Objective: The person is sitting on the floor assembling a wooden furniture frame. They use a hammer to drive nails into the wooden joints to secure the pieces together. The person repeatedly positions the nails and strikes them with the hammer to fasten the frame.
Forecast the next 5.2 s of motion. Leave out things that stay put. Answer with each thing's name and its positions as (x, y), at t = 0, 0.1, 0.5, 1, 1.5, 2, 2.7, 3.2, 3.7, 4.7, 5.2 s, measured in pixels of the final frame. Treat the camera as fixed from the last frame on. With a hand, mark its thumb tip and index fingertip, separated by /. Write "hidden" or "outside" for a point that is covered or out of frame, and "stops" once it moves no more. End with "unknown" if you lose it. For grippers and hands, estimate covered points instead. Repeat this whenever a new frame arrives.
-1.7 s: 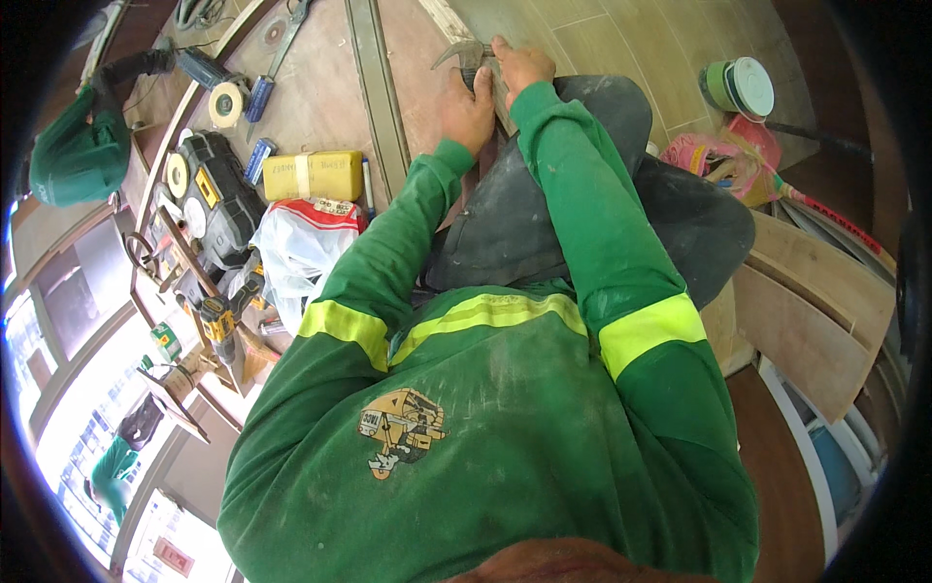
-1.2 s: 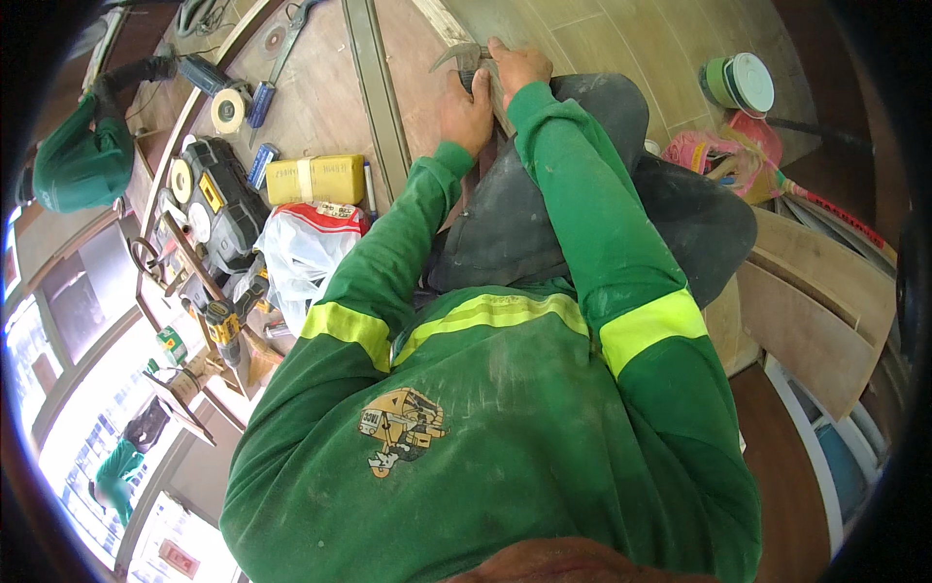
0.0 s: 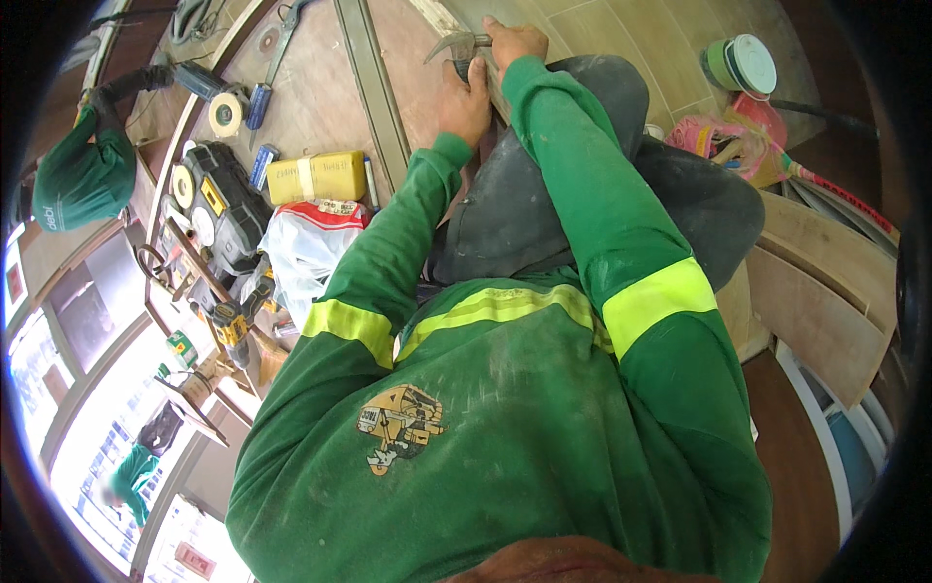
small nail: hidden hidden hidden hidden hidden hidden hidden hidden (537, 3) outside (480, 20)
left hand: (482, 63)/(466, 73) (483, 63)/(467, 72) (483, 64)/(467, 72) (484, 63)/(466, 72) (484, 63)/(467, 71) (487, 66)/(467, 77) (488, 64)/(468, 73) (487, 65)/(467, 73) (465, 66)/(457, 63) (449, 79)/(451, 52) (450, 69)/(448, 51)
right hand: (482, 28)/(494, 48) (487, 28)/(499, 50) (486, 31)/(498, 48) (487, 27)/(495, 50) (488, 23)/(498, 44) (488, 27)/(503, 41) (491, 29)/(505, 44) (488, 29)/(502, 45) outside/(544, 8) (538, 1)/(533, 10) (487, 13)/(491, 24)

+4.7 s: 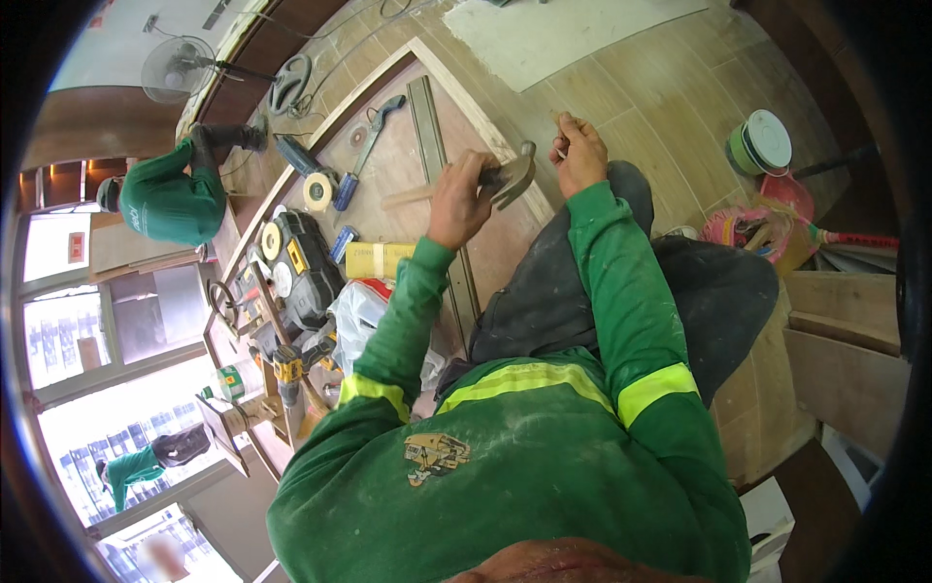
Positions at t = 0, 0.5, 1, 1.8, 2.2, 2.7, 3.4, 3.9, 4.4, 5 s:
claw hammer with wooden handle: (491, 178) (498, 173) (507, 173) (507, 183) (509, 183) (511, 183) (508, 184) (507, 185) (511, 185) (519, 182)
small nail: (555, 117) (522, 137) (515, 147) (524, 156) (516, 147) stops
left hand: (493, 187)/(493, 165) (499, 179)/(497, 164) (503, 182)/(500, 172) (513, 194)/(506, 183) (515, 198)/(510, 191) (517, 195)/(510, 188) (513, 194)/(505, 190) (513, 192)/(505, 190) (515, 194)/(509, 189) (519, 191)/(516, 187)
right hand: (562, 117)/(559, 125) (527, 130)/(531, 140) (520, 139)/(528, 146) (522, 156)/(539, 159) (519, 150)/(534, 154) (518, 151)/(530, 157) (516, 153)/(527, 159) (512, 151)/(525, 159) (512, 150)/(527, 152) (519, 153)/(536, 154)

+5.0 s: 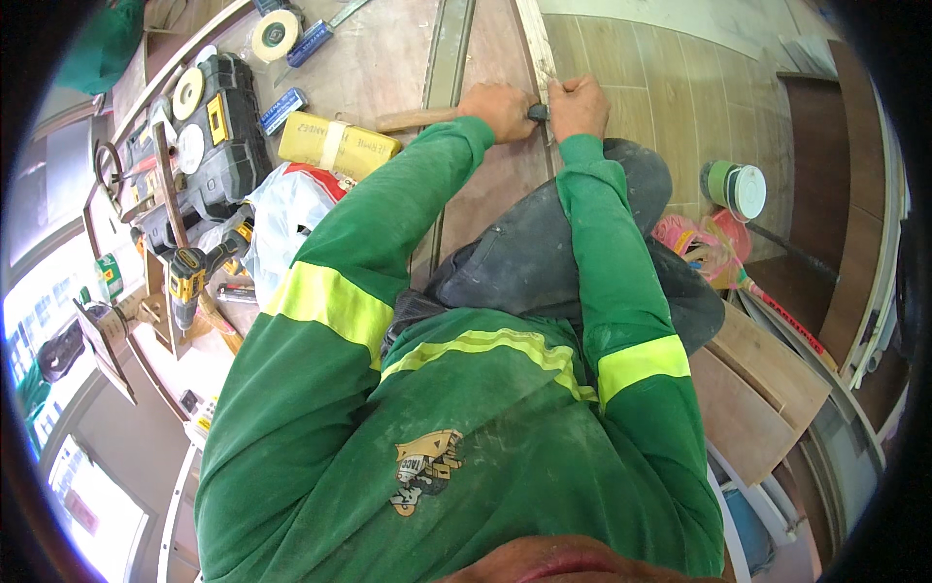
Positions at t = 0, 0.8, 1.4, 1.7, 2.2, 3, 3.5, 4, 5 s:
claw hammer with wooden handle: (534, 112) (535, 113) (535, 111) (533, 110) (528, 110) (516, 110) stops
right hand: (556, 87)/(569, 96) (559, 88)/(574, 102) (559, 86)/(573, 99) (559, 87)/(572, 101) (557, 81)/(566, 95) (554, 74)/(554, 90) (548, 73)/(552, 90) (542, 73)/(549, 91) (543, 83)/(558, 101)

